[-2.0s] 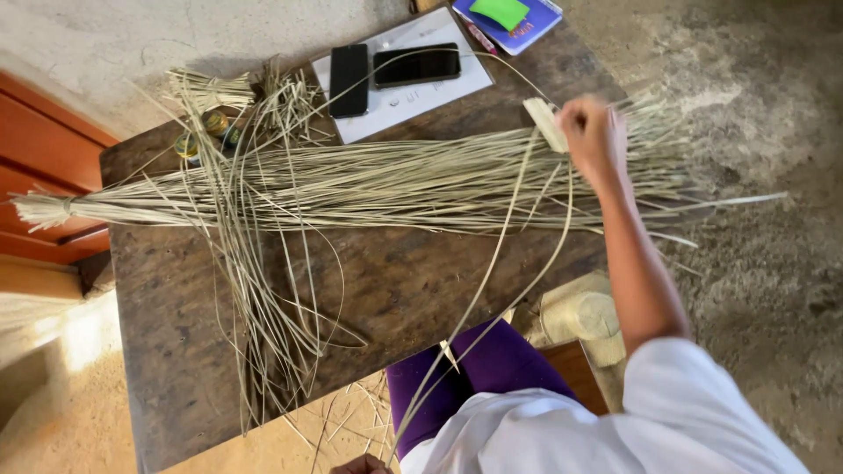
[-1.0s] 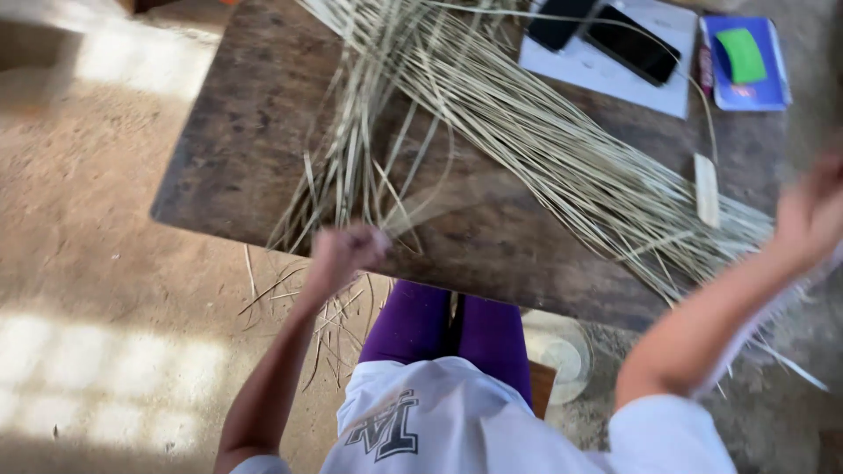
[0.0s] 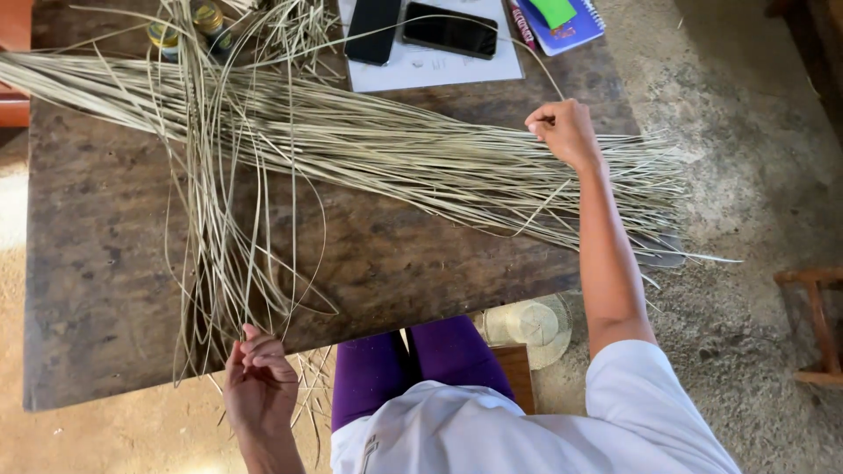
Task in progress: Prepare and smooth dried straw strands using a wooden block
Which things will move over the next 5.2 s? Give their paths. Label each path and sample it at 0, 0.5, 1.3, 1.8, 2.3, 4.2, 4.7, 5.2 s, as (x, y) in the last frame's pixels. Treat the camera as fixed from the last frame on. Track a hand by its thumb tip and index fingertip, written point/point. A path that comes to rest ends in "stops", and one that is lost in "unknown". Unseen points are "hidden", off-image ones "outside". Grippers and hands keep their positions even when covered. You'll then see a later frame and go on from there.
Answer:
split dried straw strand: hidden hidden (444, 243) (532, 297) (459, 292) (484, 260) (478, 270) (435, 276)
left hand: (244, 339)/(250, 323) (298, 335)/(300, 323) (453, 298)/(448, 257) (436, 273)/(449, 255) (472, 323)/(493, 318) (319, 428)/(338, 426) (296, 393)/(310, 389) (356, 407)/(357, 396)
right hand: (528, 127)/(525, 125) (533, 141)/(526, 148) (508, 291)/(504, 294) (703, 369)/(707, 371) (511, 277)/(504, 279) (587, 145)/(583, 148) (604, 142)/(601, 142) (611, 104)/(604, 112)

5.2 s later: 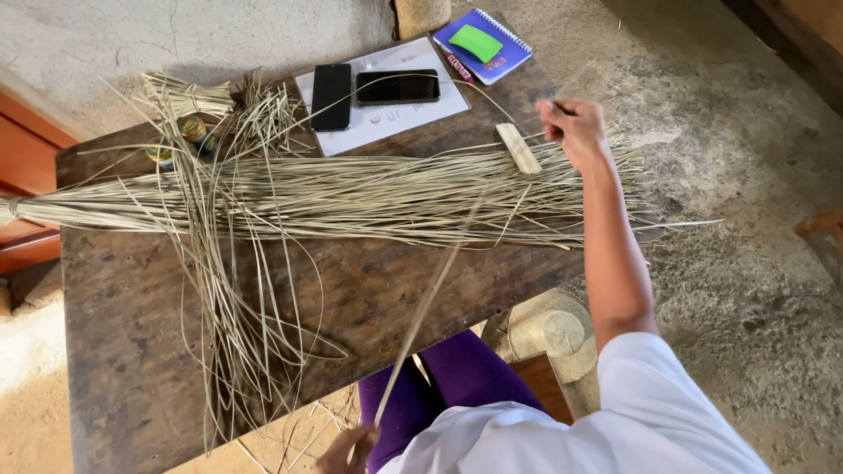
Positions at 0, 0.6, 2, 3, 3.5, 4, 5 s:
small wooden block: (518, 147) (542, 128) (425, 368) (408, 281) (480, 147) (581, 82) (435, 348)
split dried straw strand: (429, 298) (439, 235) (425, 258) (421, 252) (458, 278) (439, 263) (376, 276)
left hand: (379, 439)/(378, 429) (416, 358)/(407, 344) (425, 381)/(430, 364) (419, 363)/(425, 371) (399, 430)/(404, 434) (381, 436)/(386, 440) (412, 376)/(401, 385)
right hand: (544, 108)/(540, 116) (544, 140)/(540, 139) (422, 350)/(421, 347) (417, 280)/(397, 259) (479, 144)/(476, 139) (577, 89)/(587, 65) (405, 348)/(412, 356)

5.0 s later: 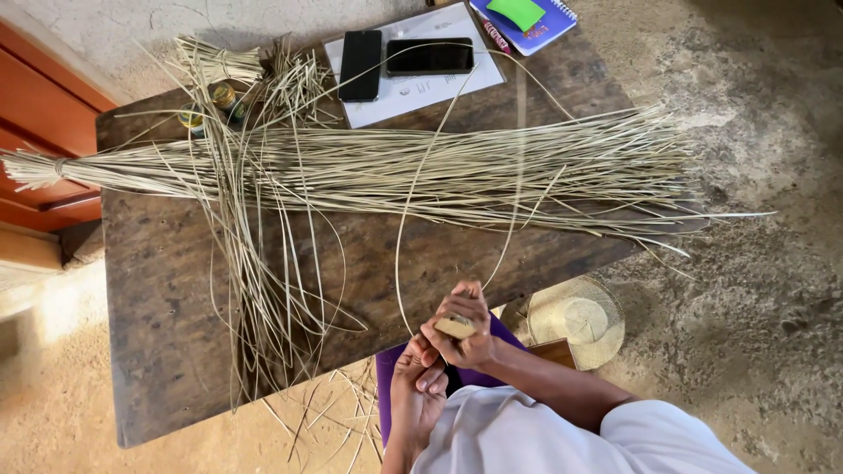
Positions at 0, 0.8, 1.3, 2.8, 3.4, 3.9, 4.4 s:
small wooden block: (456, 325) (545, 113) (597, 13) (409, 348) (431, 262) (522, 115) (533, 88)
split dried straw strand: (399, 250) (436, 253) (436, 257) (524, 239) (517, 247) (484, 262) (472, 238)
left hand: (431, 351)/(419, 359) (425, 420)/(419, 431) (403, 449)/(406, 457) (434, 372)/(409, 350) (420, 384)/(396, 383) (392, 444)/(367, 432) (431, 399)/(438, 379)
right hand: (426, 323)/(432, 332) (526, 115)/(540, 118) (583, 15)/(593, 40) (408, 349)/(423, 347) (433, 272)/(416, 247) (530, 120)/(543, 146) (510, 92)/(521, 53)

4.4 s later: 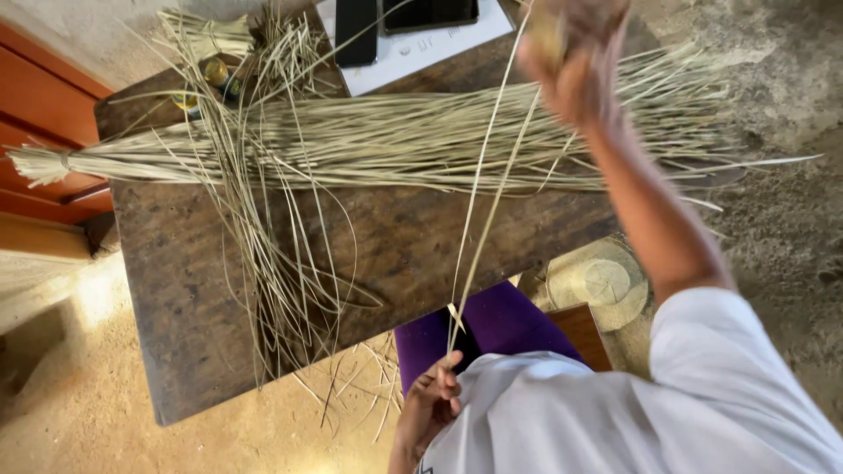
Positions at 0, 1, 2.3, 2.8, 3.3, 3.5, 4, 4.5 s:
small wooden block: (549, 39) (482, 348) (540, 92) (623, 2) (422, 370) (412, 390) (429, 226) (488, 82)
split dried straw strand: (489, 211) (493, 212) (484, 239) (485, 245) (467, 244) (466, 252) (458, 281) (477, 251)
left hand: (453, 375)/(460, 355) (439, 342)/(444, 352) (421, 408)/(432, 412) (403, 435)/(400, 449) (441, 390)/(437, 401) (434, 397)/(434, 406) (436, 413)/(438, 424) (413, 463)/outside
right hand: (523, 47)/(535, 0) (449, 346)/(439, 334) (526, 93)/(534, 103) outside/(591, 27) (422, 376)/(416, 367) (421, 387)/(445, 384) (440, 234)/(417, 206) (498, 97)/(516, 115)

